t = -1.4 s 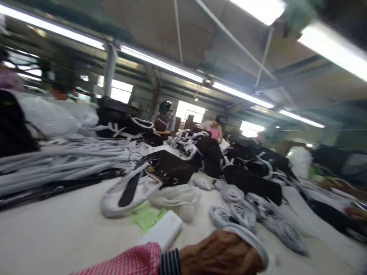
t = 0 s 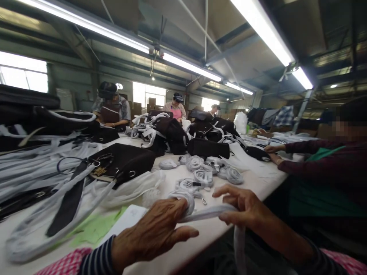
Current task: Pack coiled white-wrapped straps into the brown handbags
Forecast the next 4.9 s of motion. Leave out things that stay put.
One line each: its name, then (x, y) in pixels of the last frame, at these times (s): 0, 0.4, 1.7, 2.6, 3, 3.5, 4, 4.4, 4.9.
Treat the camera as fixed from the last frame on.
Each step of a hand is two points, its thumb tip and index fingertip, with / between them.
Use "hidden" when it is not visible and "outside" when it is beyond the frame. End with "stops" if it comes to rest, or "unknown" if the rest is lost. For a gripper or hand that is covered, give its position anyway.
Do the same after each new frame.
coiled white-wrapped strap: (182, 202) (197, 219) (180, 211) (182, 218) (178, 220) (179, 219) (178, 214) (181, 210) (181, 210)
left hand: (195, 225)/(182, 224) (191, 183)/(195, 238) (190, 234)/(182, 228) (178, 232)/(180, 236) (180, 238)/(182, 232) (170, 224)/(173, 230) (174, 227)/(179, 218) (178, 225)/(181, 220) (178, 224)/(179, 222)
right hand: (217, 218)/(213, 204) (214, 206)/(204, 229) (205, 233)/(200, 217) (191, 231)/(186, 215) (190, 227)/(188, 222) (188, 231)/(184, 221) (183, 227)/(181, 216) (182, 226)/(183, 216) (182, 229)/(182, 219)

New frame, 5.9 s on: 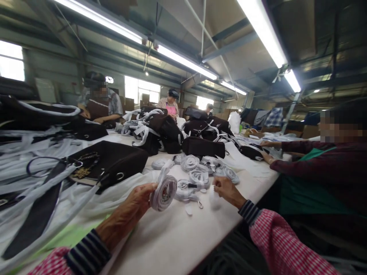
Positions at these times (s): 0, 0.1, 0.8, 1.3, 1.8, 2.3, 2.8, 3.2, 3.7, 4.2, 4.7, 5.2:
coiled white-wrapped strap: (165, 192) (165, 191) (165, 192) (173, 196) (174, 217) (169, 215) (166, 222) (163, 224) stops
short white wrapping strip: (214, 198) (210, 188) (180, 194) (184, 229) (183, 247) (181, 230) (172, 219) (167, 222) (167, 223) (167, 224) (166, 217) (164, 219)
left hand: (162, 183)/(167, 193) (162, 184)/(166, 193) (165, 184)/(167, 193) (171, 201)/(165, 207) (174, 226)/(171, 230) (172, 227)/(171, 229) (168, 219)/(169, 218) (167, 207)/(164, 211) (169, 208)/(165, 211) (170, 207)/(165, 215) (167, 216)/(165, 219) (168, 205)/(162, 212)
right hand: (216, 187)/(214, 188) (211, 185)/(211, 184) (179, 198)/(182, 193) (173, 226)/(172, 226) (183, 248)/(171, 252) (174, 235)/(176, 243) (168, 218)/(174, 223) (166, 220)/(169, 229) (164, 214)/(170, 226) (164, 218)/(169, 224) (164, 218)/(171, 209) (165, 231)/(171, 229)

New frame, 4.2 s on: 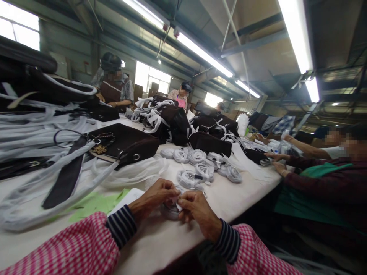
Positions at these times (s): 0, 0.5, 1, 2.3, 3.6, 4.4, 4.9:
coiled white-wrapped strap: (173, 205) (173, 205) (173, 204) (177, 197) (170, 200) (171, 194) (171, 193)
short white wrapping strip: (178, 205) (177, 199) (175, 201) (185, 183) (175, 183) (176, 179) (178, 179)
left hand: (182, 191)/(176, 198) (178, 199)/(175, 201) (179, 190)/(172, 195) (187, 188)/(185, 187) (182, 188)/(178, 182) (179, 191)/(177, 177) (179, 187)/(184, 177)
right hand: (176, 200)/(178, 206) (176, 199)/(181, 194) (177, 210)/(181, 210) (184, 173)/(187, 183) (179, 183)/(182, 186) unknown

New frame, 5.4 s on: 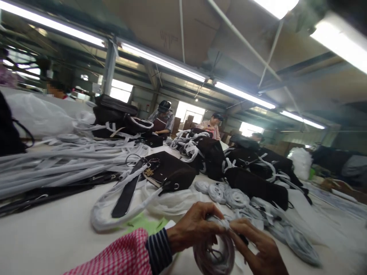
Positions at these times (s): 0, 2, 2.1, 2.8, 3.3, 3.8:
coiled white-wrapped strap: (214, 248) (217, 261) stops
dark brown handbag with white-wrapped handles: (169, 172) (169, 172) (169, 172) (166, 173) (185, 168) (198, 165)
short white wrapping strip: (225, 225) (222, 262) stops
right hand: (227, 234)/(225, 233) outside (247, 255)/(248, 266) (182, 174)/(176, 170) unknown

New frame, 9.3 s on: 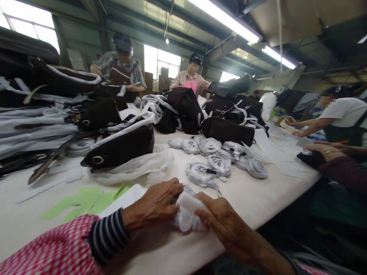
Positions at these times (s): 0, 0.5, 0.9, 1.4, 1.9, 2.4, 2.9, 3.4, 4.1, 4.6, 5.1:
coiled white-wrapped strap: (188, 214) (187, 210) (186, 208) (182, 205) (180, 203) stops
short white wrapping strip: (185, 218) (186, 217) (185, 215) (178, 207) stops
long white wrapping strip: (191, 202) (186, 192) (186, 189) (187, 193) (183, 189) (182, 189) (185, 191) (185, 189) (187, 190) (182, 188) (185, 189)
left hand: (181, 203)/(182, 203) (174, 211)/(182, 214) (177, 219)/(183, 211) (167, 204)/(175, 205) (172, 202)/(172, 204) (171, 204)/(172, 196) (169, 204)/(173, 199) (168, 205)/(173, 199) (171, 204)/(172, 198) (172, 204)/(172, 198) (174, 202)/(175, 202)
right hand: (194, 210)/(192, 215) (197, 198)/(199, 202) (198, 193)/(193, 192) (188, 204)/(182, 200) (181, 200)/(180, 199) (179, 202)/(183, 200) (183, 201)/(187, 203) (180, 201)/(185, 200) (180, 200)/(185, 201) (177, 201)/(181, 199) (182, 204)/(182, 201)

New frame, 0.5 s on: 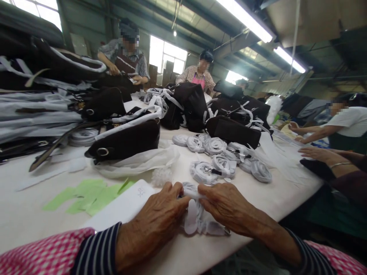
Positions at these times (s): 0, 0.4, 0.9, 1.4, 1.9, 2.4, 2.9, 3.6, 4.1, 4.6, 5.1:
coiled white-wrapped strap: (194, 210) (193, 208) (189, 205) (187, 203) stops
short white wrapping strip: (191, 217) (191, 216) (184, 207) (185, 208) (186, 208) (184, 208) (185, 209) (187, 208) (186, 208) (185, 209) (183, 209)
left hand: (181, 210)/(189, 214) (184, 219)/(190, 211) (174, 203)/(182, 205) (179, 201)/(178, 204) (177, 203)/(178, 195) (175, 203)/(179, 198) (174, 204)/(178, 197) (176, 203)/(178, 196) (177, 203)/(178, 197) (180, 201)/(181, 201) (183, 203)/(182, 207)
right hand: (204, 199)/(205, 203) (205, 194)/(200, 193) (194, 204)/(188, 200) (187, 200)/(186, 199) (184, 202)/(189, 200) (189, 200)/(192, 202) (186, 201)/(191, 200) (186, 200)/(191, 201) (183, 200)/(187, 199) (188, 204)/(188, 201) (188, 190)/(190, 195)

